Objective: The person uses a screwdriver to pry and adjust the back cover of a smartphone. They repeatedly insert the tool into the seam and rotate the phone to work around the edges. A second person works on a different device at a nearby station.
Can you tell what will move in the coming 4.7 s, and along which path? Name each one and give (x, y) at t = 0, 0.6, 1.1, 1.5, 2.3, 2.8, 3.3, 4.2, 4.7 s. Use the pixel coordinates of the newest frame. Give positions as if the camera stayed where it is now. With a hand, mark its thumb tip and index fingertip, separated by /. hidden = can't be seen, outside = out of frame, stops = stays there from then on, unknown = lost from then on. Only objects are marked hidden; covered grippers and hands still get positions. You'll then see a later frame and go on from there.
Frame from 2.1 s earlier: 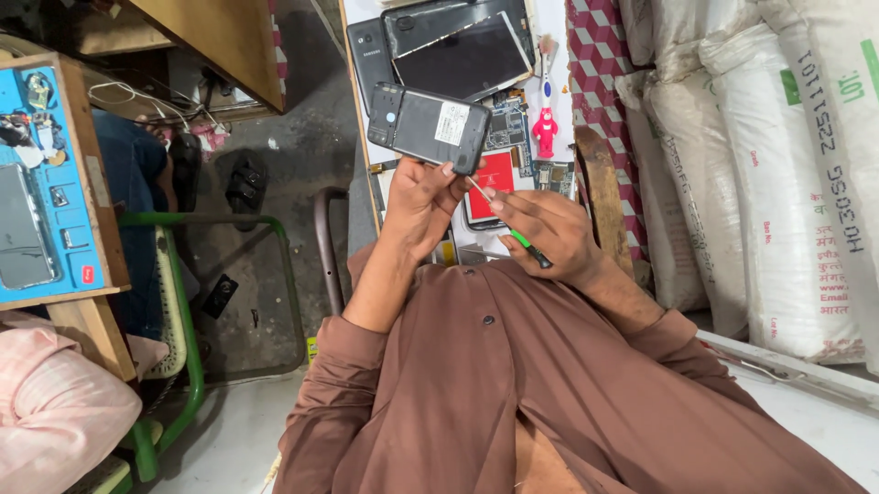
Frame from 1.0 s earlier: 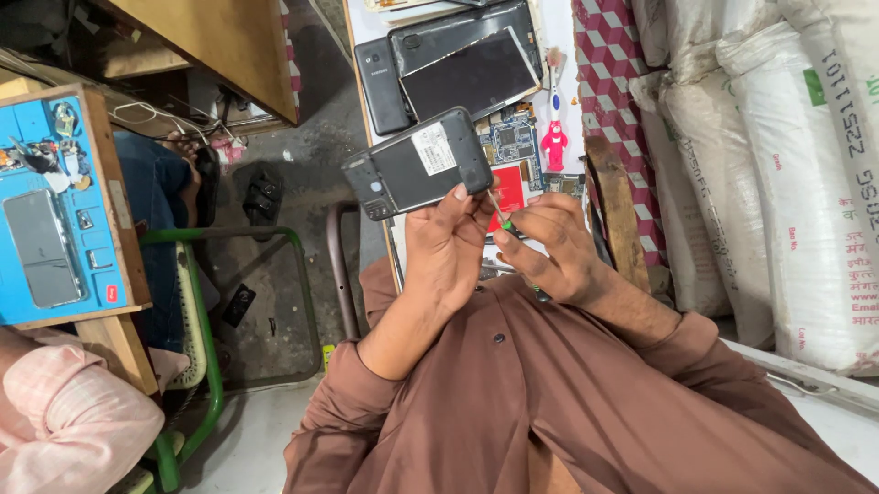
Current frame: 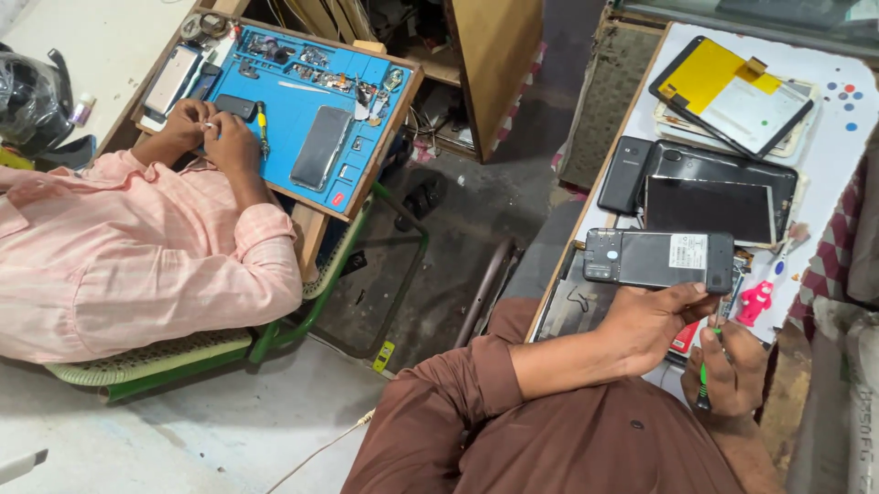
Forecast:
black smartphone with white label: (658, 259) (653, 256) (645, 258) (640, 255) (640, 253) (642, 253) (643, 257) (645, 259) (636, 257)
green-handled screwdriver: (706, 360) (712, 351) (730, 356) (715, 350) (703, 343) (705, 335) (697, 317) (697, 308) (698, 307)
left hand: (698, 287)/(699, 275) (693, 285)/(696, 281) (680, 281)/(683, 280) (675, 276)/(677, 283) (672, 274)/(676, 281) (676, 277)/(678, 279) (681, 281)/(680, 276) (683, 286)/(679, 276) (678, 282)/(685, 271)
right hand: (701, 342)/(705, 327) (705, 343)/(700, 329) (722, 363)/(720, 324) (698, 356)/(701, 313) (684, 357)/(690, 316) (690, 346)/(687, 316) (693, 331)/(699, 301) (708, 321)/(696, 311) (696, 317)/(706, 290)

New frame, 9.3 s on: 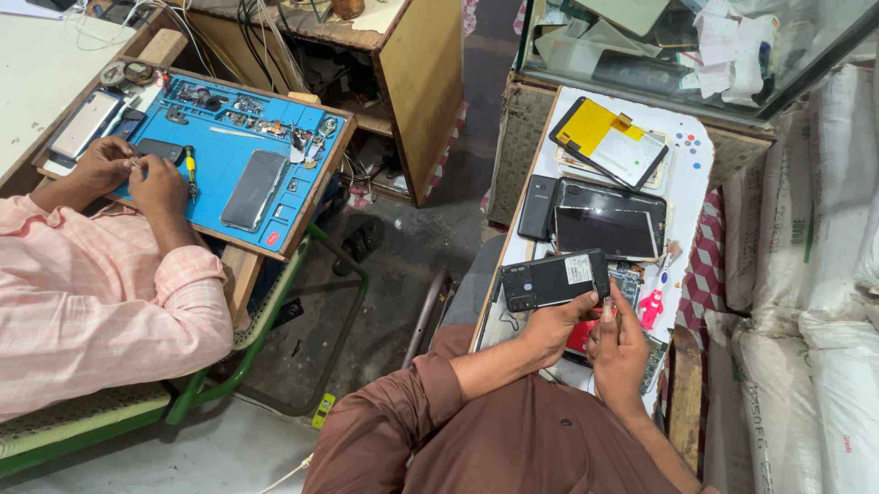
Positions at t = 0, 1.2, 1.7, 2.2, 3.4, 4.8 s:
right hand: (605, 313)/(608, 285) (599, 317)/(599, 289) (599, 316)/(602, 291) (601, 319)/(606, 290) (607, 320)/(614, 297) (601, 323)/(601, 303)

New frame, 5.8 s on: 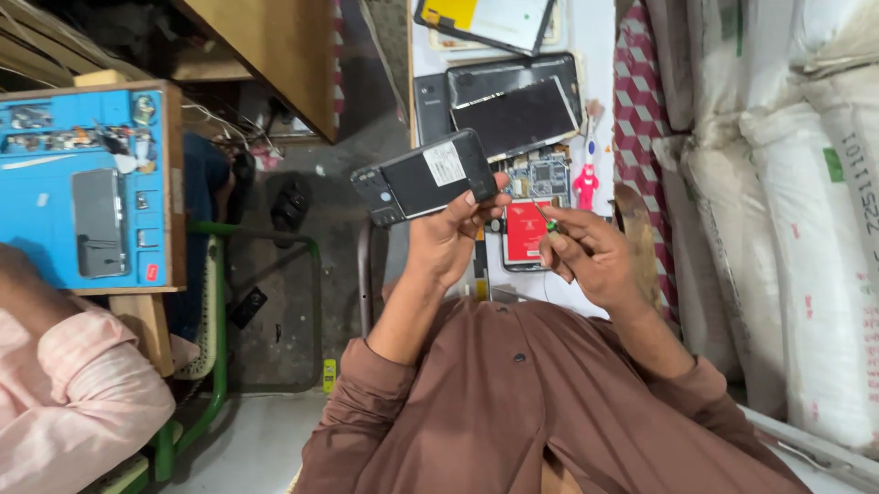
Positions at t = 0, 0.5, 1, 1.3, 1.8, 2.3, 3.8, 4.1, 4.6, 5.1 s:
black smartphone with white label: (423, 178) (438, 191) (526, 194) (495, 182) (452, 165) (478, 211) (449, 198) (452, 196) (456, 200) (464, 206)
green-handled screwdriver: (551, 226) (570, 217) hidden hidden hidden hidden (728, 214) (617, 229) (558, 249) (546, 256)
left hand: (474, 194)/(484, 176) (495, 214)/(504, 183) (616, 274)/(615, 242) (569, 255)/(571, 233) (511, 232)/(534, 226) (519, 236)/(522, 237) (487, 214)/(494, 193) (485, 210)/(496, 192) (498, 212)/(504, 203) (507, 218)/(510, 205)
right hand: (558, 242)/(548, 210) (584, 241)/(567, 221) (605, 288)/(601, 267) (597, 247)/(590, 223) (574, 246)/(563, 219) (573, 200)/(562, 167) (664, 242)/(647, 191) (654, 234)/(584, 201) (532, 244)/(530, 212) (517, 244)/(516, 219)

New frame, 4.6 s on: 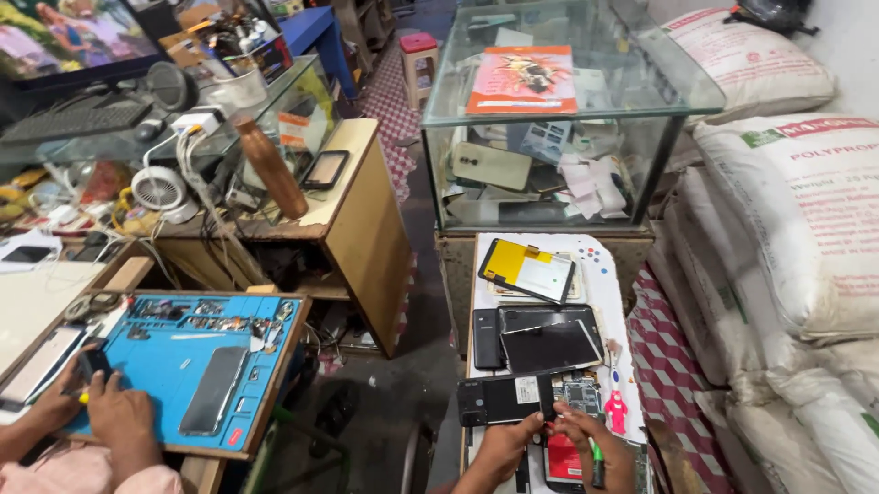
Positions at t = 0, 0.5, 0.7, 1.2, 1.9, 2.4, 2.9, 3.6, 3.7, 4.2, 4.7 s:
black smartphone with white label: (505, 399) (512, 405) (513, 410) (517, 415) (519, 420) (516, 419) (514, 415) (516, 419) stops
green-handled screwdriver: (595, 453) (584, 458) (582, 457) (581, 453) (586, 448) (584, 449) (580, 449) (578, 453) stops
left hand: (541, 415)/(546, 408) (549, 420)/(551, 410) (549, 423)/(553, 418) (547, 430)/(554, 422) (549, 451)/(556, 425) (548, 433)/(551, 425) (546, 430)/(550, 419) (547, 430)/(551, 422) (548, 430)/(552, 424) (547, 430)/(553, 424) (550, 444)/(553, 431)

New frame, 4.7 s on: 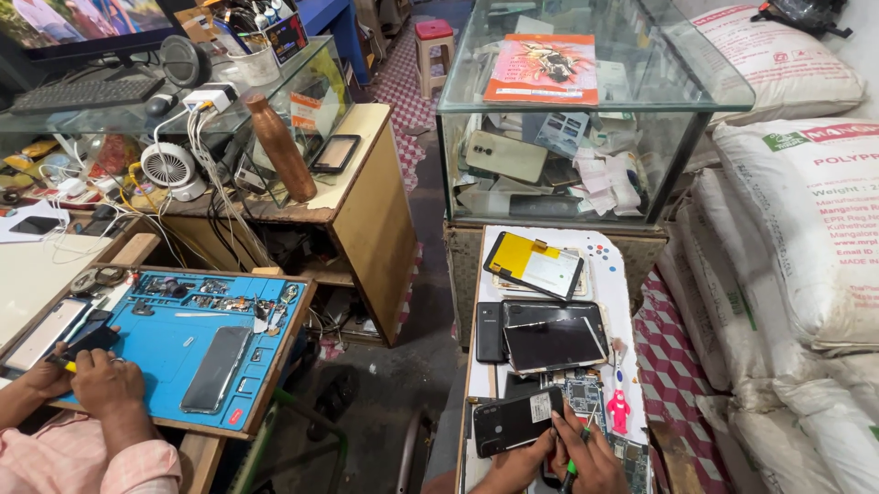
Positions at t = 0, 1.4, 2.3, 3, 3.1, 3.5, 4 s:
right hand: (560, 444)/(558, 415) (557, 445)/(555, 415) (558, 440)/(564, 406) (558, 439)/(565, 401) (556, 440)/(561, 403) (559, 439)/(565, 406) (551, 437)/(550, 398)

